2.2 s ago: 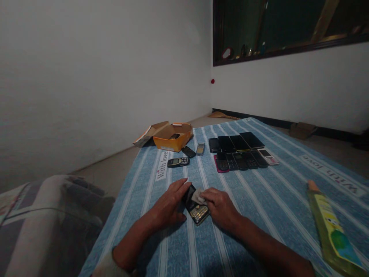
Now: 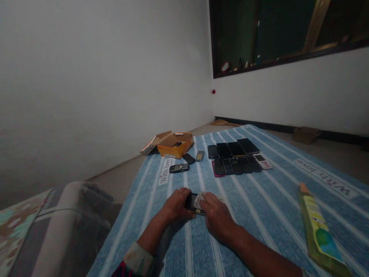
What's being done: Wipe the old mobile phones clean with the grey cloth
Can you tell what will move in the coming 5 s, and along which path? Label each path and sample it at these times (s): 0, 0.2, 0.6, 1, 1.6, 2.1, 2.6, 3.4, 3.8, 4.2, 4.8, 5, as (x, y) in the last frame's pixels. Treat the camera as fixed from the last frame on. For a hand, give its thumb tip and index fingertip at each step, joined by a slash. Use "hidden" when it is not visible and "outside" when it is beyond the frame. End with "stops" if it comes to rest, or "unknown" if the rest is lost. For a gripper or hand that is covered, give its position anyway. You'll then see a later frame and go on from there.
black and gold keypad phone: (195, 203) (194, 203) (195, 202) (193, 201) (190, 200) hidden hidden (187, 204) (185, 204) (189, 204) (186, 203) (197, 202)
grey cloth: (202, 201) (201, 201) (199, 201) (198, 204) (198, 201) (197, 200) (196, 199) (196, 197) (192, 198) (197, 202) (195, 201) (198, 199)
left hand: (192, 217)/(191, 198) (193, 217)/(191, 197) (193, 216)/(191, 197) (191, 215)/(191, 197) (192, 215)/(192, 196) (191, 216)/(192, 200) (190, 216)/(193, 199) (188, 217)/(192, 187) stops
right hand: (206, 208)/(199, 206) (204, 209)/(198, 207) (204, 209)/(198, 206) (200, 213)/(194, 212) (199, 212)/(194, 207) (197, 213)/(191, 209) (192, 211)/(189, 212) (192, 207)/(189, 208) (193, 207)/(191, 210) (198, 212)/(194, 215) (192, 214)/(188, 216) (186, 212)/(183, 215)

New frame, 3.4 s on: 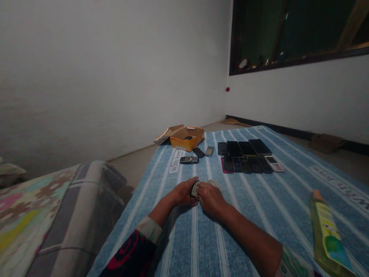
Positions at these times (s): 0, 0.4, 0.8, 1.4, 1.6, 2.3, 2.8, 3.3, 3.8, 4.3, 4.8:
black and gold keypad phone: (194, 192) (192, 191) (196, 192) (193, 191) (204, 191) (200, 191) (197, 189) (203, 183) (193, 182) hidden hidden
grey cloth: (203, 187) (199, 187) (204, 191) (202, 190) (205, 189) (209, 193) (211, 185) (217, 173) (207, 174) (204, 174) (202, 176)
left hand: (194, 204)/(199, 178) (193, 204)/(197, 177) (193, 205)/(198, 178) (196, 204)/(198, 178) (195, 202)/(197, 178) (199, 201)/(198, 183) (201, 195)/(200, 187) (196, 182)/(198, 186) (193, 182)/(195, 177) stops
right hand: (199, 195)/(196, 196) (200, 196)/(197, 198) (204, 200)/(200, 202) (199, 201)/(195, 202) (193, 198)/(190, 201) (207, 201)/(200, 198) (207, 192)/(201, 193) (211, 178)/(205, 178) (198, 181)/(193, 180) (196, 181)/(191, 183) (191, 183)/(186, 185)

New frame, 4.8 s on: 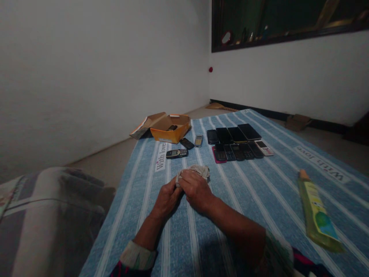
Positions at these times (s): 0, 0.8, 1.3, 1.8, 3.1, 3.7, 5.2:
black and gold keypad phone: hidden (195, 177) (195, 176) (194, 177) (197, 181) (202, 177) (200, 189)
grey cloth: (195, 173) (206, 166) (212, 171) (214, 181) (221, 185) (225, 185) (226, 181)
left hand: (184, 184)/(187, 175) (184, 184)/(184, 174) (185, 183)/(186, 177) (183, 180)/(186, 178) (186, 177)/(186, 184) (192, 171)/(192, 172) (207, 194)/(197, 182)
right hand: (182, 184)/(177, 186) (210, 167)/(201, 167) (213, 166)/(208, 160) (203, 169)/(201, 167) (206, 172)/(212, 173) (213, 174)/(216, 172) (223, 182)/(222, 177)

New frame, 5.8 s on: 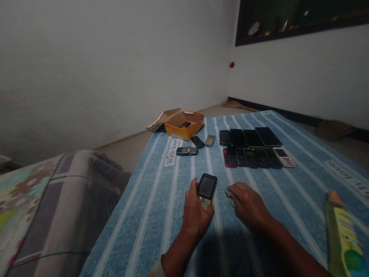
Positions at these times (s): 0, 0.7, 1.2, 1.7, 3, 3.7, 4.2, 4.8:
black and gold keypad phone: (206, 192) (212, 188) (209, 197) (214, 189) (208, 197) (207, 193) (208, 191) (210, 184)
grey cloth: (230, 195) (232, 192) (232, 182) (231, 172) (212, 179) (218, 184) (222, 188) (225, 191)
left hand: (210, 205)/(196, 178) (210, 202)/(201, 180) (211, 202)/(204, 181) (212, 204)/(204, 181) (208, 204)/(198, 183) (207, 201)/(198, 182) (207, 201)/(198, 181) (211, 192)/(200, 174)
right hand: (237, 196)/(227, 194) (235, 182)/(230, 176) (219, 192)/(205, 186) (234, 160)/(230, 151) (210, 190)/(206, 185) (214, 195)/(207, 188) (230, 197)/(219, 187) (231, 196)/(220, 186)

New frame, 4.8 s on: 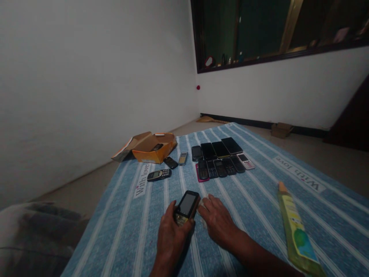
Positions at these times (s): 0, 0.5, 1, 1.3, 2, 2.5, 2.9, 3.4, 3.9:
black and gold keypad phone: (186, 209) (210, 169) (215, 167) (218, 166) (224, 164) (217, 161) stops
left hand: (187, 217)/(175, 200) (212, 176)/(205, 167) (219, 166)/(212, 161) (222, 167)/(215, 160) (229, 171)/(216, 164) (228, 175)/(230, 171) (225, 172)/(228, 169) (224, 172)/(226, 169) (227, 176)/(230, 171)
right hand: (209, 215)/(197, 207) (206, 216)/(196, 210) (202, 214)/(194, 206) (201, 215)/(196, 214) (200, 212)/(195, 212) (202, 214)/(197, 216) (201, 212)/(199, 220) (200, 213)/(195, 211) (202, 212)/(196, 211)

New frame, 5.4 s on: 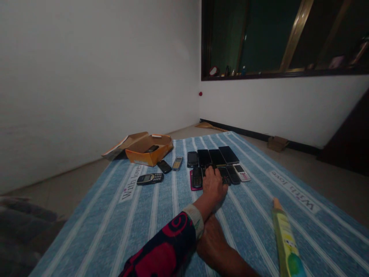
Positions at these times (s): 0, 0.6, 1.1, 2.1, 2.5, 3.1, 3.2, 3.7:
grey cloth: hidden (192, 228) (193, 229) (191, 227) (190, 228) (182, 214) (183, 214) (185, 227)
small silver keypad phone: (178, 163) (178, 163) (178, 163) (179, 166) (174, 206) (169, 239) (169, 240) (176, 231)
left hand: (225, 185)/(218, 172) (179, 186)/(176, 177) (169, 199)/(168, 191) (178, 172)/(177, 169) (171, 219)/(170, 202) (171, 246)/(171, 238) stops
right hand: (191, 226)/(184, 218) (198, 230)/(187, 223) (201, 233)/(188, 225) (197, 232)/(187, 222) (201, 231)/(186, 222) (178, 234)/(169, 229) (177, 235)/(168, 228) (180, 242)/(171, 234)

